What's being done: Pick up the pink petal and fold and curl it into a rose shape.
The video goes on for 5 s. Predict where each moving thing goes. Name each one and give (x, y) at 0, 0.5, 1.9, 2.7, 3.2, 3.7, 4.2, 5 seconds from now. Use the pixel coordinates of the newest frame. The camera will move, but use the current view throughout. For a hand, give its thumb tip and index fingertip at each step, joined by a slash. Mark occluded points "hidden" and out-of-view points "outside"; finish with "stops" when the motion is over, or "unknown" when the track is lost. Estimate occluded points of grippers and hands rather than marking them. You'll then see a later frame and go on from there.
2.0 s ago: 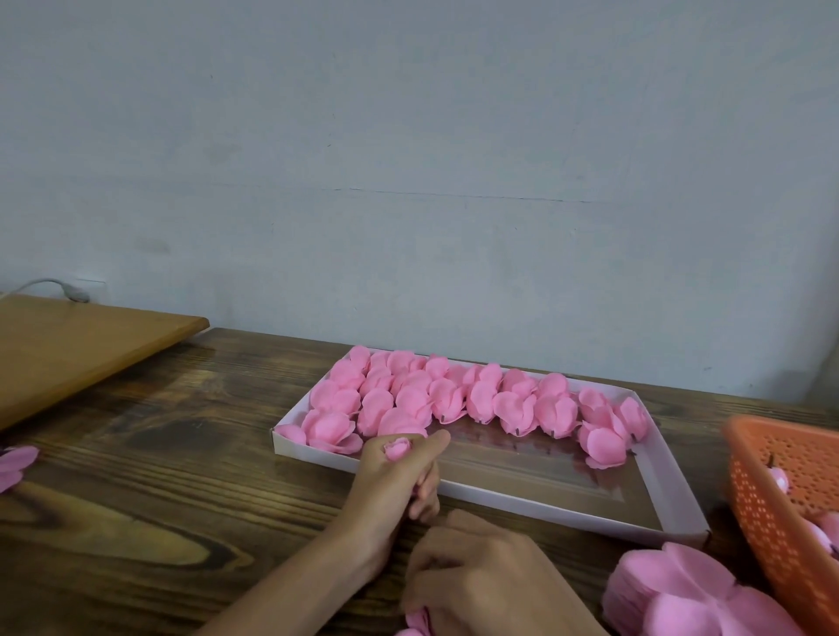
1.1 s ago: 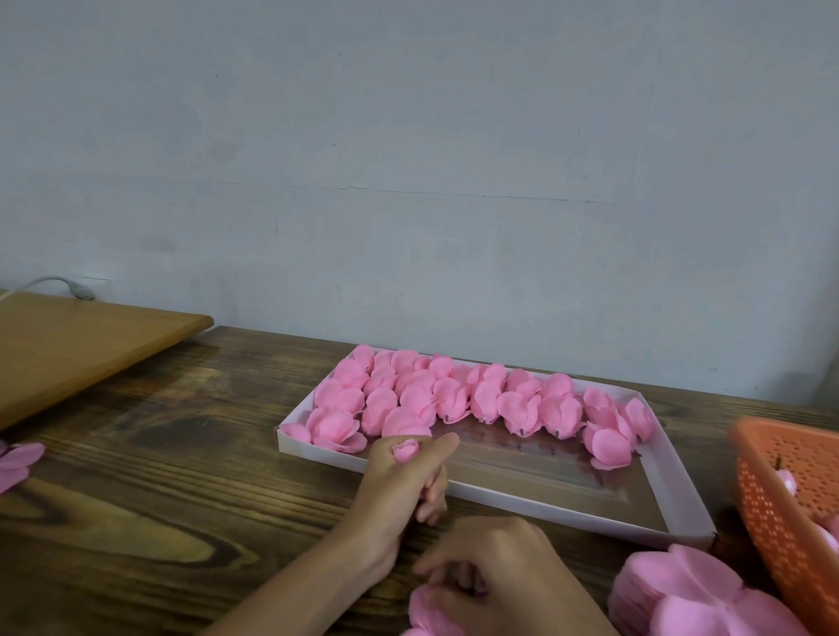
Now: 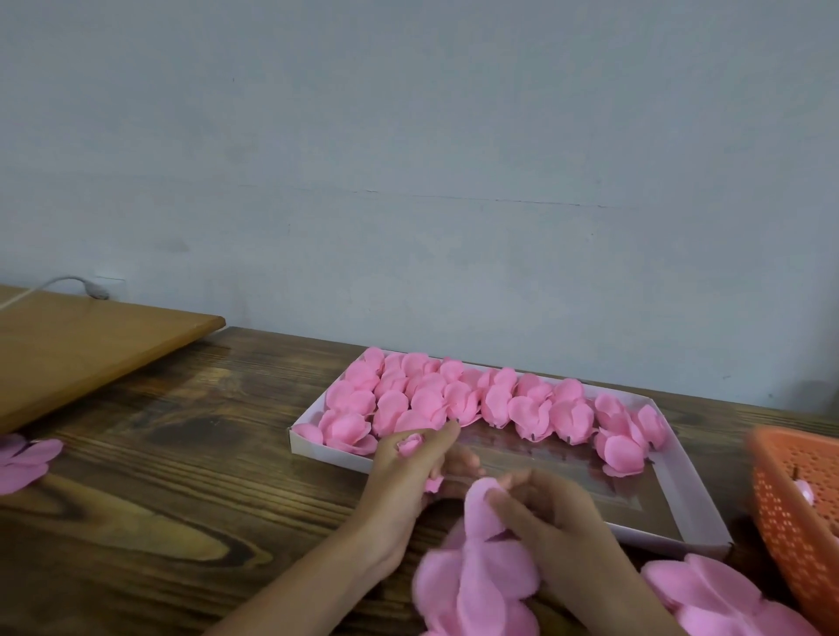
pink rose bud: (414, 450) (416, 452) (433, 471) (436, 470) (431, 462) (450, 451) (474, 448) (476, 462)
pink five-lobed petal: (477, 557) (508, 472) (455, 504) (461, 496) (464, 499) (477, 499) (502, 492) (495, 511)
left hand: (466, 426)/(460, 472) (489, 463)/(461, 481) (438, 401)/(426, 475) (457, 411)/(469, 473) (456, 413)/(455, 480) (495, 454)/(481, 409) (483, 459)/(478, 417) (496, 474)/(491, 423)
right hand: (491, 503)/(494, 509) (536, 430)/(537, 439) (467, 477)/(447, 521) (465, 475)/(445, 479) (452, 495)/(460, 462) (456, 488)/(464, 460) (474, 488)/(510, 458) (497, 470)/(495, 455)

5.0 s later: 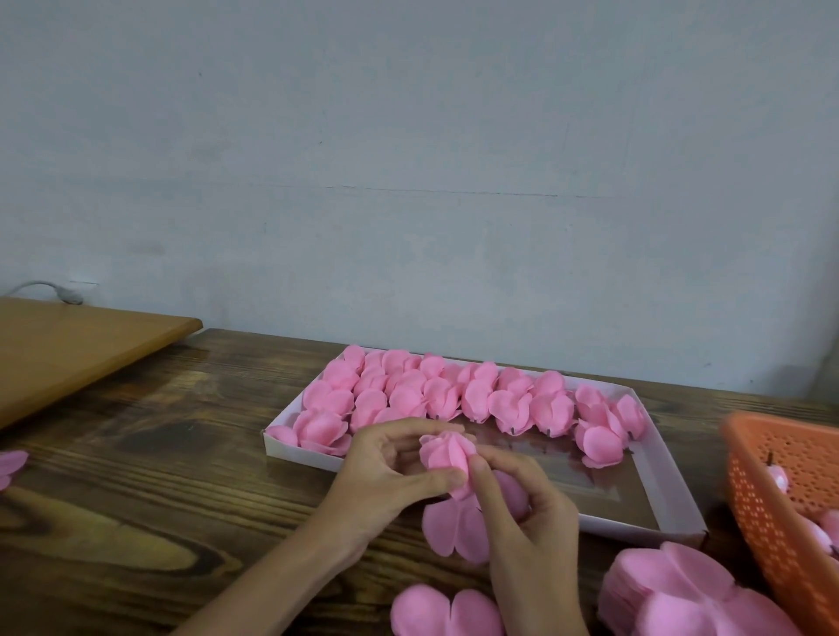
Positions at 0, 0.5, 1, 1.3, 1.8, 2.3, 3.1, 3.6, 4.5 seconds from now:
pink rose bud: (448, 459) (451, 458) (454, 464) (438, 451) (457, 459) (479, 446) (446, 458) (442, 465) (456, 464)
pink five-lobed petal: (467, 509) (463, 509) (467, 510) (453, 501) (459, 498) (469, 484) (448, 498) (450, 501) (458, 502)
left hand: (467, 471)/(464, 419) (468, 475)/(449, 426) (472, 477)/(457, 430) (461, 466)/(443, 425) (448, 428)/(444, 404) (455, 459)/(449, 423) (434, 431)/(443, 431) (442, 428)/(449, 449) (432, 420)/(449, 439)
right hand: (471, 466)/(467, 451) (477, 469)/(471, 457) (479, 465)/(473, 455) (455, 470)/(451, 447) (441, 492)/(465, 446) (457, 479)/(482, 427) (439, 486)/(449, 449) (434, 494)/(446, 460) (437, 494)/(453, 454)

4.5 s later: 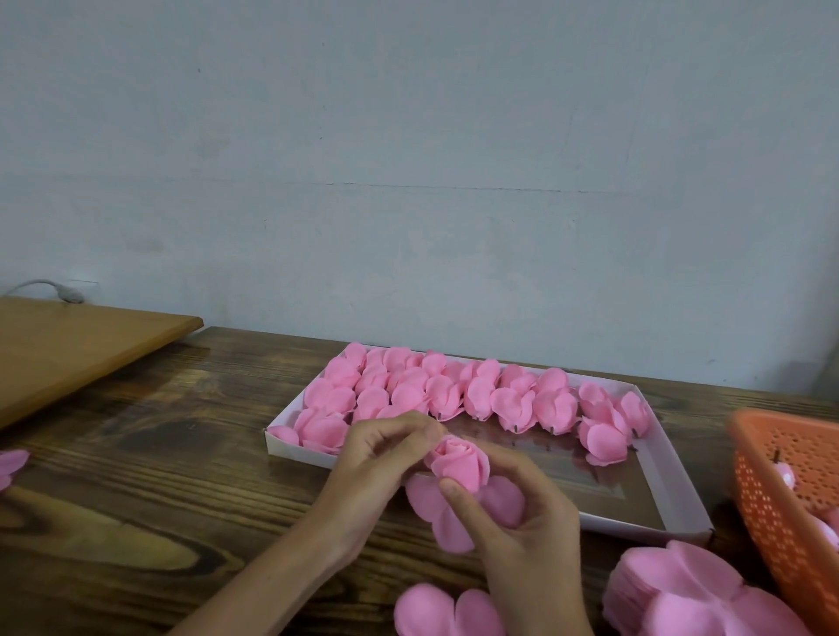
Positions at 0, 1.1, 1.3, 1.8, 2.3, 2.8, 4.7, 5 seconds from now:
pink rose bud: (459, 463) (460, 462) (456, 463) (460, 464) (487, 450) (480, 452) (498, 413) (514, 403)
pink five-lobed petal: (461, 501) (464, 495) (456, 496) (457, 498) (476, 484) (471, 478) (466, 456) (485, 443)
left hand: (435, 418)/(452, 437) (447, 439)/(449, 443) (449, 439)/(449, 438) (440, 415)/(451, 453) (460, 484)/(469, 450) (451, 451)/(449, 444) (480, 496)/(463, 440) (477, 469)/(470, 430)
right hand: (440, 493)/(457, 452) (440, 491)/(464, 460) (436, 493)/(457, 458) (436, 492)/(461, 463) (464, 476)/(493, 464) (460, 479)/(489, 465) (473, 434)/(478, 420) (491, 419)/(503, 407)

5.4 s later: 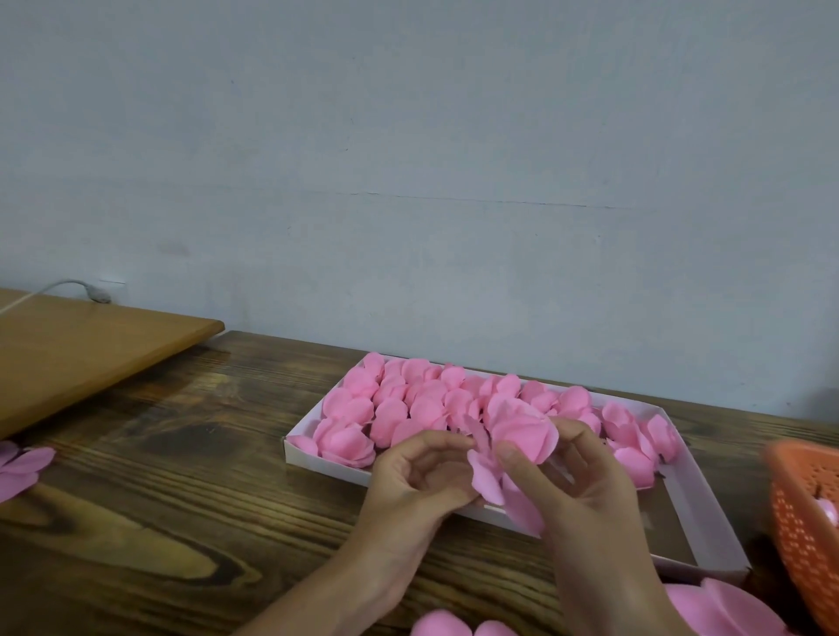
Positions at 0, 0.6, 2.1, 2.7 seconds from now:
pink rose bud: (523, 434) (507, 441) (484, 462) (525, 425)
pink five-lobed petal: (502, 473) (502, 479) (481, 492) (511, 467)
left hand: (488, 490)/(480, 446) (486, 458)/(482, 441) (468, 438)/(483, 445) (489, 468)/(479, 445)
right hand: (501, 462)/(514, 440) (486, 476)/(508, 445) (465, 498)/(482, 463) (507, 455)/(527, 428)

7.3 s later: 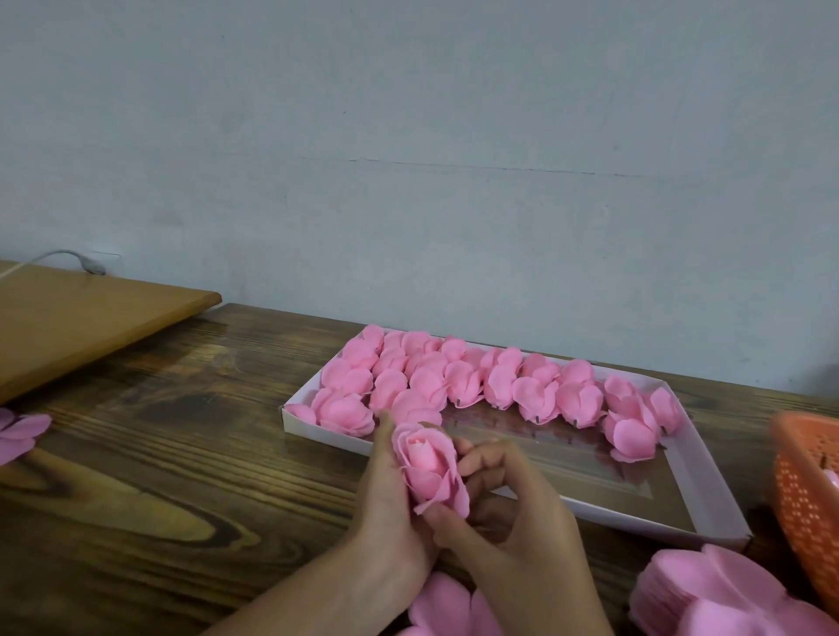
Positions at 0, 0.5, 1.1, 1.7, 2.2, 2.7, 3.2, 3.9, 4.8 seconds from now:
pink rose bud: (426, 464) (441, 455) (441, 460) (414, 466) (431, 434) (459, 423) (453, 451) (465, 472) (424, 442)
pink five-lobed petal: (435, 485) (449, 475) (442, 479) (422, 492) (429, 451) (452, 439) (454, 466) (465, 487) (432, 455)
right hand: (418, 523)/(453, 486) (456, 478)/(470, 480) (452, 477)/(470, 494) (421, 529)/(448, 515) (443, 500)/(454, 469) (498, 450)/(484, 444) (490, 484)/(494, 461) (480, 480)/(450, 441) (439, 499)/(456, 433)

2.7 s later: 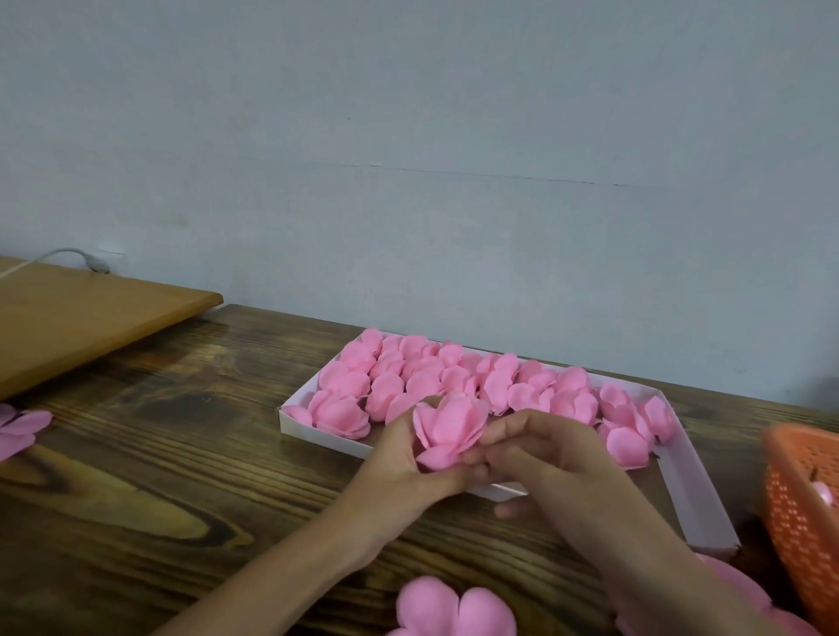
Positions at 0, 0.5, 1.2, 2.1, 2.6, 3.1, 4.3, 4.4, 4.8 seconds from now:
pink rose bud: (452, 428) (445, 456) (456, 476) (416, 446) (422, 455) (413, 431) (401, 440) (408, 443) (420, 443)
pink five-lobed petal: (444, 443) (447, 470) (456, 491) (424, 459) (431, 478) (415, 443) (409, 450) (416, 454) (428, 455)
left hand: (491, 467)/(479, 419) (503, 490)/(482, 469) (521, 521)/(500, 507) (492, 440)/(491, 437) (497, 452)/(476, 474) (473, 433)/(453, 433) (471, 438)/(436, 437) (474, 440)/(445, 439) (497, 451)/(488, 405)
right hand: (489, 455)/(477, 449) (481, 489)/(485, 466) (471, 485)/(441, 446) (429, 502)/(448, 438) (418, 473)/(416, 469) (467, 468)/(435, 418) (418, 494)/(436, 455) (420, 502)/(426, 469) (425, 481)/(412, 459)

